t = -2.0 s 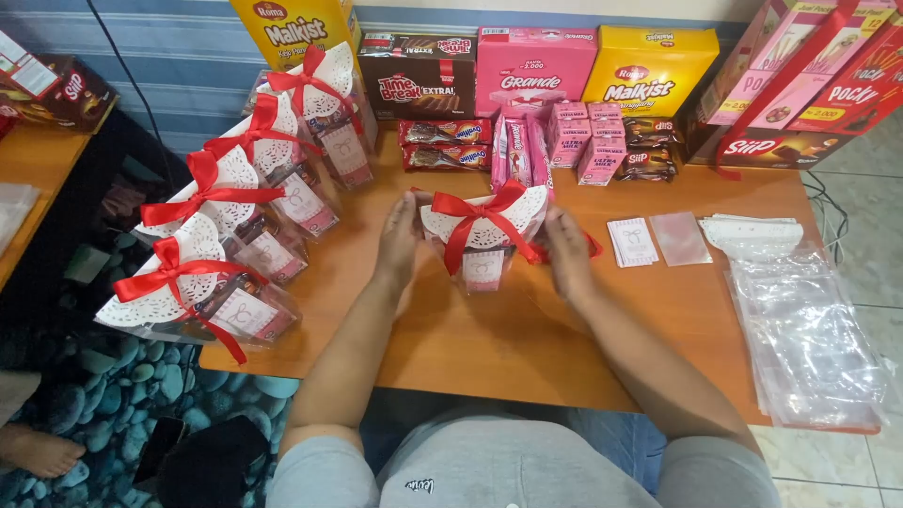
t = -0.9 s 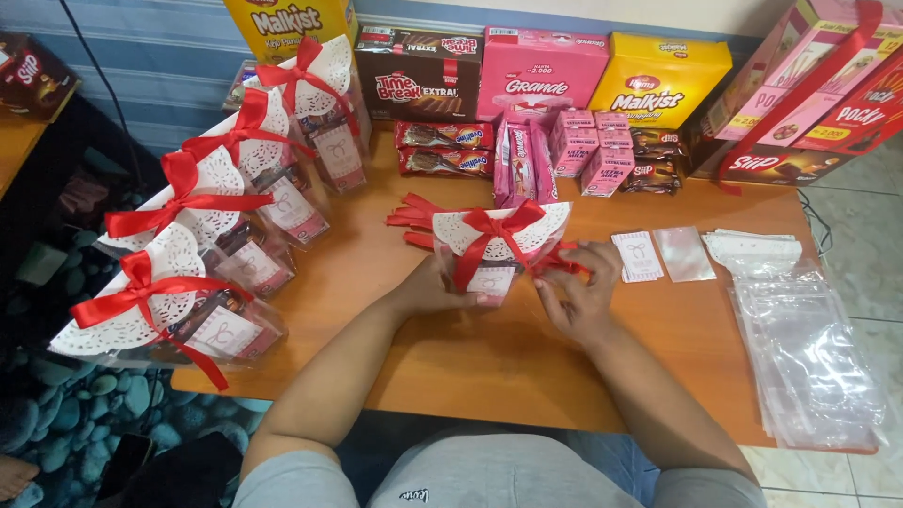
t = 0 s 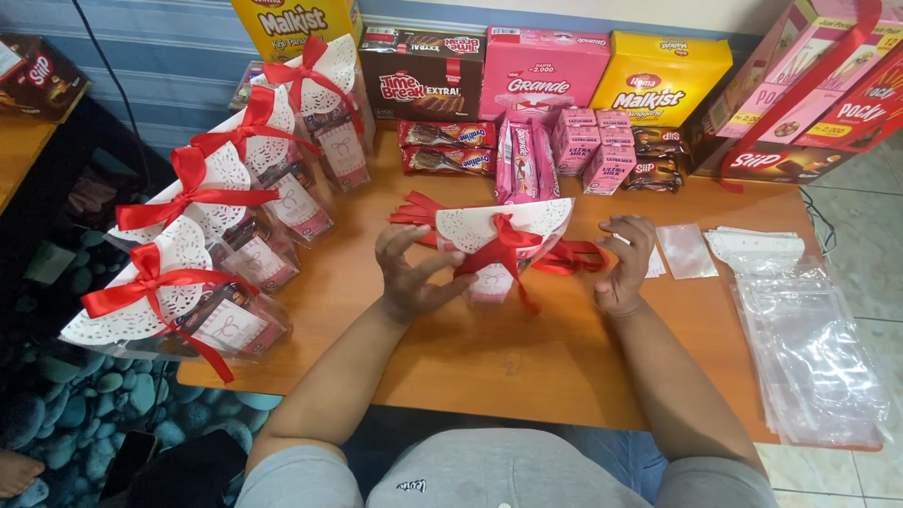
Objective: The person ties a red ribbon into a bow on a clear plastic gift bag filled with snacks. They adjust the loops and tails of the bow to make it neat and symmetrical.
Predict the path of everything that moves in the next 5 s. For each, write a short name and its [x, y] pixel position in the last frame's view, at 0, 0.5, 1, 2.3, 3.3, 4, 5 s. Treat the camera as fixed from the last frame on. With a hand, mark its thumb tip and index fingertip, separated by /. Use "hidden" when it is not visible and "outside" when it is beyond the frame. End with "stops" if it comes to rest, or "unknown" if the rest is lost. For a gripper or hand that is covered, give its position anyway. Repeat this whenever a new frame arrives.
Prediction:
red satin ribbon: [504, 241] [504, 251] [501, 266] [499, 258] [505, 249] [499, 245] [491, 243]
left hand: [476, 276]/[457, 256] [474, 329]/[470, 319] [468, 261]/[461, 266] [485, 237]/[485, 235] [500, 250]/[498, 229] [482, 223]/[492, 216] [475, 222]/[478, 214]
right hand: [601, 292]/[597, 241] [542, 301]/[539, 263] [486, 251]/[512, 229] [498, 271]/[498, 242] [505, 247]/[505, 232] [501, 227]/[505, 210] [509, 244]/[525, 240]

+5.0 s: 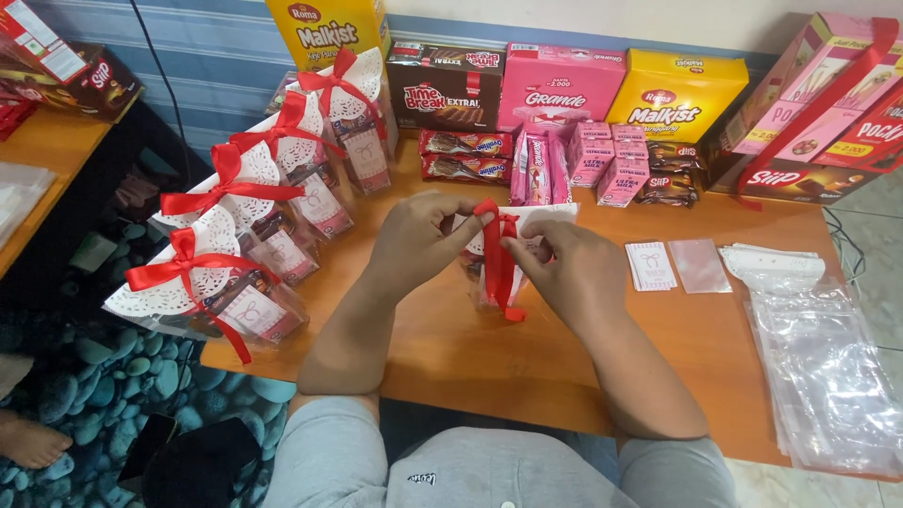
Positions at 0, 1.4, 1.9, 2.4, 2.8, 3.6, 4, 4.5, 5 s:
red satin ribbon: [497, 236] [518, 220] [513, 211] [516, 207] [515, 211] [514, 217] [513, 220] [513, 220] [516, 228]
left hand: [482, 215]/[485, 208] [501, 209]/[507, 200] [493, 200]/[504, 194] [501, 201]/[515, 185] [498, 199]/[488, 186] [505, 200]/[505, 184] [512, 207]/[511, 196] [513, 210]/[508, 198] [520, 222]/[510, 215]
right hand: [514, 239]/[530, 236] [544, 208]/[571, 170] [530, 215]/[581, 155] [535, 213]/[598, 147] [528, 219]/[606, 155] [524, 222]/[580, 157] [512, 230]/[549, 168] [514, 226]/[560, 166] [510, 228]/[522, 187]

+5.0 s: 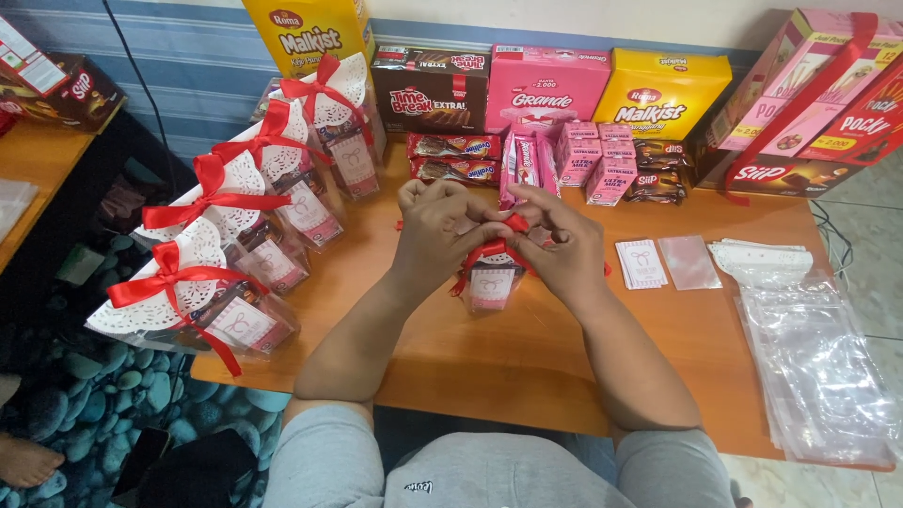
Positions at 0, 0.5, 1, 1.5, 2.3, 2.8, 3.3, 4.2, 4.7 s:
left hand: [509, 227]/[498, 220] [501, 252]/[495, 224] [488, 226]/[483, 219] [489, 225]/[490, 216] [490, 229]/[488, 217] [484, 227]/[494, 226] [497, 242]/[488, 232] [497, 220]/[479, 231] [497, 222]/[484, 226]
right hand: [499, 232]/[510, 191] [507, 233]/[521, 190] [503, 236]/[515, 199] [502, 233]/[507, 220] [506, 239]/[497, 242] [510, 241]/[497, 249] [510, 245]/[501, 252] [524, 222]/[516, 202] [514, 223]/[520, 208]

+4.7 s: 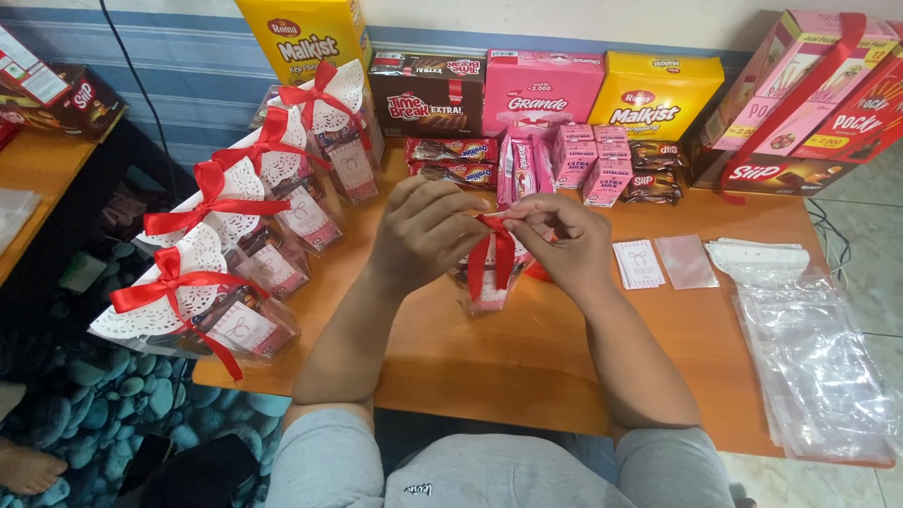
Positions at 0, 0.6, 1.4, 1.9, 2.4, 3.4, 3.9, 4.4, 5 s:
left hand: [492, 222]/[478, 227] [463, 233]/[452, 235] [460, 234]/[466, 231] [467, 221]/[478, 219] [489, 210]/[502, 204] [497, 210]/[501, 185] [477, 194]/[489, 181] [501, 201]/[502, 185] [463, 229]/[461, 193]
right hand: [508, 223]/[514, 209] [522, 211]/[519, 199] [535, 227]/[522, 204] [526, 211]/[520, 209] [513, 209]/[514, 196] [480, 268]/[483, 243] [479, 265]/[485, 264] [486, 268]/[480, 267] [545, 215]/[549, 201]

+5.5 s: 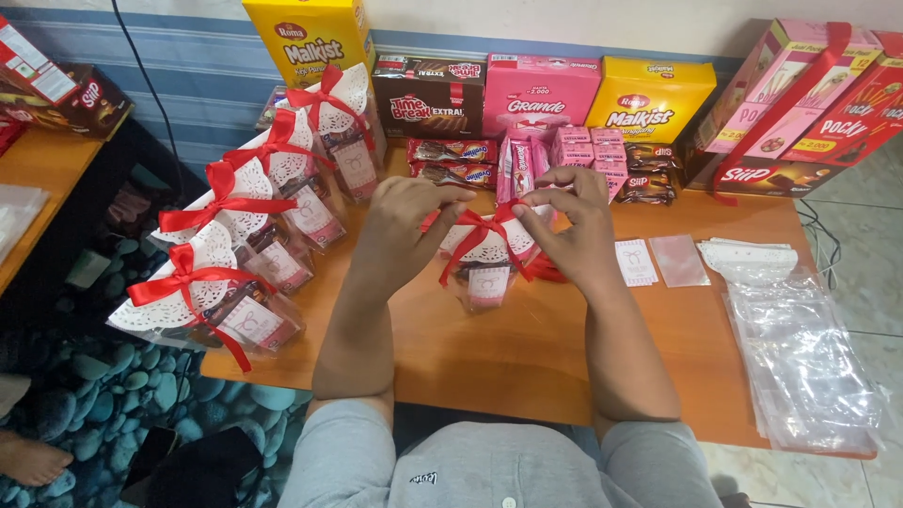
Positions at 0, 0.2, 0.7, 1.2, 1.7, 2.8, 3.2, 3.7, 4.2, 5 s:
left hand: [462, 208]/[469, 198] [465, 210]/[472, 195] [468, 222]/[469, 198] [465, 222]/[469, 200] [469, 222]/[474, 202] [492, 228]/[497, 192] [453, 234]/[457, 190] [446, 217]/[453, 190] [457, 249]/[459, 205] [456, 230]/[457, 195]
right hand: [517, 208]/[523, 206] [522, 211]/[527, 210] [524, 223]/[531, 219] [532, 226]/[536, 227] [517, 202]/[523, 203] [520, 213]/[524, 209] [532, 210]/[534, 201] [526, 211]/[529, 207] [526, 218]/[528, 206] [532, 209]/[532, 200]

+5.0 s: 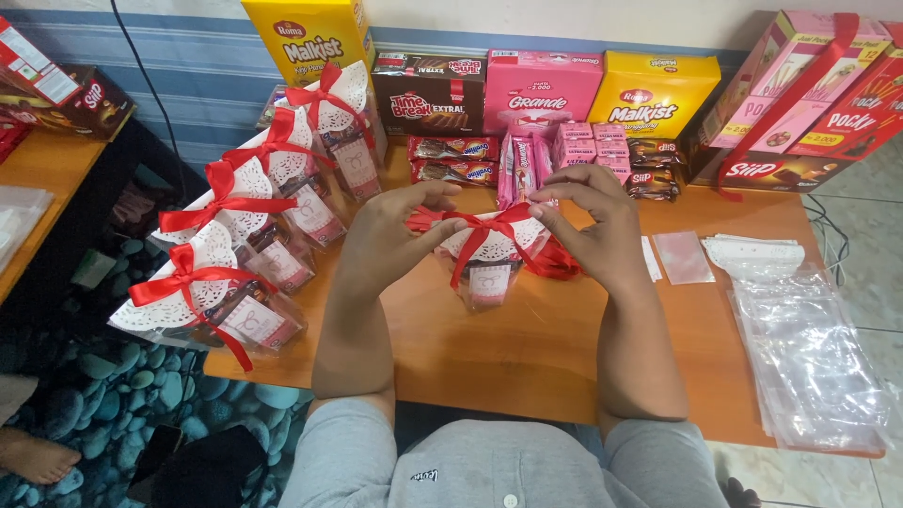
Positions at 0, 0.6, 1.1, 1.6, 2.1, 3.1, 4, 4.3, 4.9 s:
left hand: [457, 227]/[458, 192] [445, 234]/[450, 203] [445, 213]/[447, 213] [455, 240]/[450, 217] [445, 213]/[443, 205] [477, 234]/[475, 226] [446, 213]/[442, 213] stops
right hand: [533, 206]/[533, 197] [531, 213]/[532, 193] [533, 207]/[530, 203] [527, 210]/[526, 201] [535, 204]/[534, 192] [523, 241]/[522, 231] [535, 209]/[539, 210] [537, 211]/[540, 212] [526, 219]/[538, 208]

